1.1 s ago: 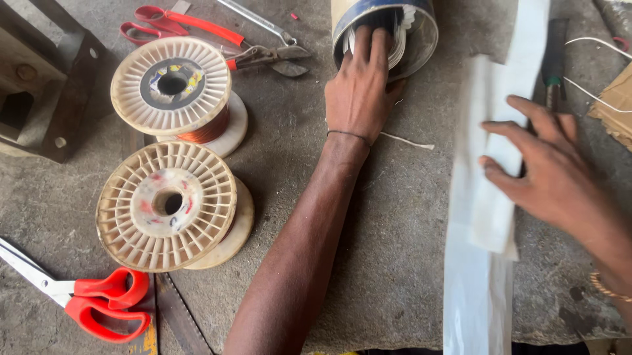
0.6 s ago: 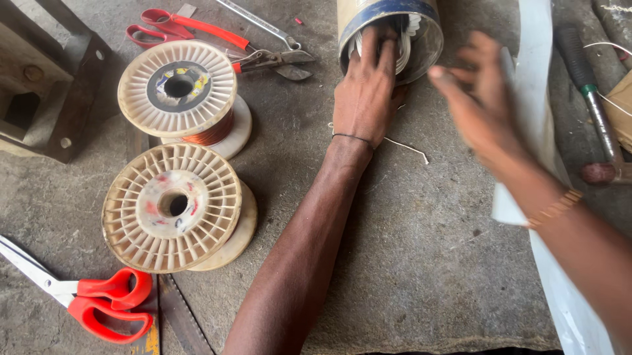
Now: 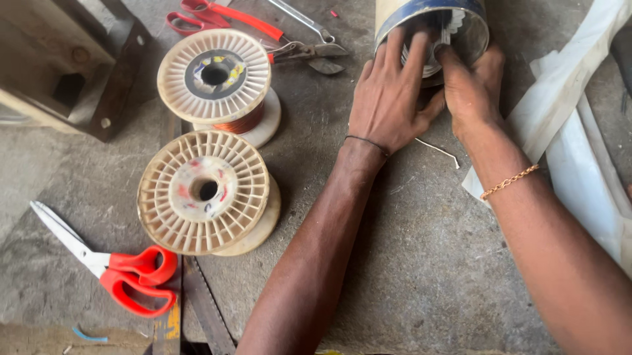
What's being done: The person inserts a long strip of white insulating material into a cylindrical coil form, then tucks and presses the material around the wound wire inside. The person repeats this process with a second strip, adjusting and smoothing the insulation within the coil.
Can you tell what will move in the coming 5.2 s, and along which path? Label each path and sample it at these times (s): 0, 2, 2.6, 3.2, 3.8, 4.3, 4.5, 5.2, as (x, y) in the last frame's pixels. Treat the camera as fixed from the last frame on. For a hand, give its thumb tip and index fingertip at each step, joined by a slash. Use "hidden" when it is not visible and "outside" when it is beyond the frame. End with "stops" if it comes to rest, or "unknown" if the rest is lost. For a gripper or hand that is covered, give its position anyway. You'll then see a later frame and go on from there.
cylindrical metal stator with blue band: (431, 25) (412, 37) (400, 32) stops
white wire coil: (434, 51) (417, 56) (396, 51) stops
left hand: (437, 97)/(420, 32) (423, 27)/outside (354, 38)/(341, 35) (386, 74)/(386, 56) (381, 75)/(376, 60) (381, 70)/(376, 53) (389, 67)/(378, 53) (370, 56)/(345, 40)
right hand: (441, 50)/(442, 35) (426, 25)/outside (404, 92)/(419, 43) (409, 92)/(408, 66) (411, 78)/(410, 60) (416, 70)/(428, 57) (416, 69)/(423, 55) (434, 57)/(431, 41)

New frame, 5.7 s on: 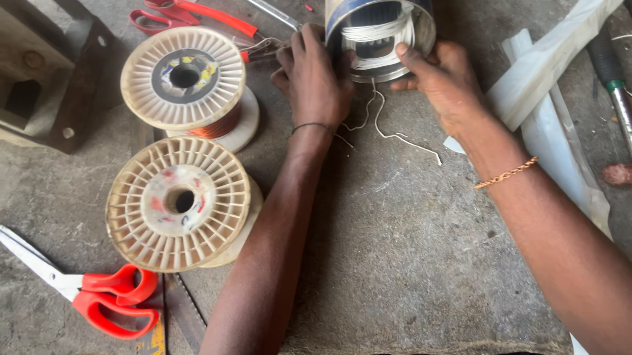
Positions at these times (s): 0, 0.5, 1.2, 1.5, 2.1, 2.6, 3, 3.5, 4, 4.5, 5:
left hand: (351, 55)/(321, 34) (375, 70)/(324, 29) (373, 69)/(329, 33) (357, 52)/(323, 32) (366, 50)/(332, 38) (373, 67)/(329, 34) (370, 67)/(328, 36) (379, 80)/(322, 14) (345, 75)/(325, 23) (351, 70)/(357, 52) (353, 71)/(362, 53)
right hand: (397, 52)/(394, 52) (394, 56)/(395, 54) (397, 44)/(395, 53) (391, 41)/(390, 53) (399, 50)/(404, 57) (396, 54)/(403, 69) (394, 55)/(410, 53) (396, 51)/(387, 33) (386, 75)/(384, 55) (388, 70)/(392, 54) (381, 72)/(387, 59)

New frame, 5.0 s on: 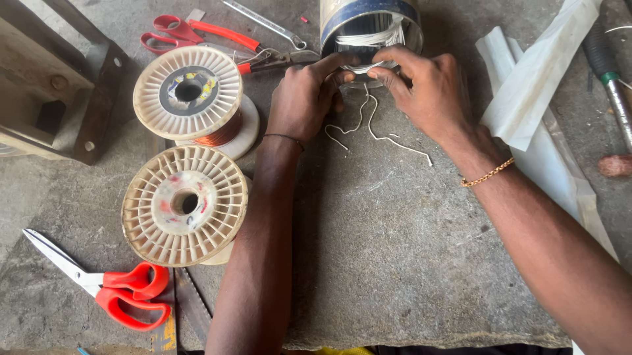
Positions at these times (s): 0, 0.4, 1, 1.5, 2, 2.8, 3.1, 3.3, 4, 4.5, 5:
left hand: (345, 76)/(354, 59) (348, 69)/(351, 65) (353, 65)/(347, 59) (347, 61)/(340, 59) (333, 73)/(308, 40) (348, 70)/(313, 51) (349, 72)/(312, 53) (343, 69)/(312, 44) (326, 56)/(333, 46) (356, 79)/(354, 71) (359, 75)/(348, 61)
right hand: (373, 76)/(379, 63) (372, 75)/(379, 65) (376, 71)/(385, 63) (393, 56)/(403, 49) (392, 62)/(405, 35) (372, 66)/(379, 48) (374, 65)/(392, 50) (381, 51)/(405, 22) (377, 70)/(376, 60) (382, 70)/(380, 56) (376, 73)/(381, 61)

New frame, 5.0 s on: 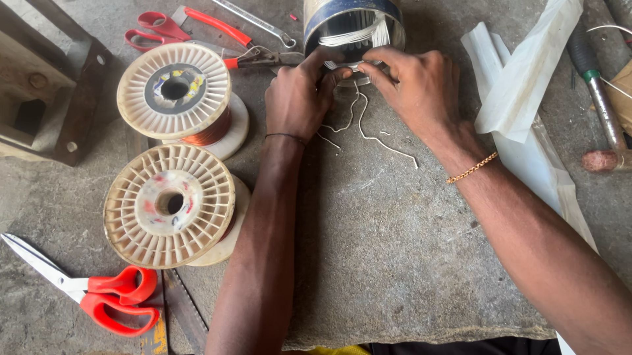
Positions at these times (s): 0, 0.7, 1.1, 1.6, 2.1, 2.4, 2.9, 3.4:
white wire coil: (354, 50) (354, 48) (352, 50) (354, 50) (350, 49) (347, 52) (368, 48) (357, 54)
left hand: (349, 71)/(338, 58) (302, 52)/(296, 47) (329, 57)/(291, 21) (336, 64)/(301, 28) (313, 56)/(271, 13) (308, 49)/(287, 18) (347, 71)/(347, 55) (347, 62)/(341, 54)
right hand: (366, 70)/(371, 58) (387, 48)/(399, 35) (374, 54)/(391, 16) (372, 57)/(384, 40) (378, 48)/(383, 15) (359, 62)/(355, 42) (361, 69)/(368, 67) (360, 68)/(358, 53)

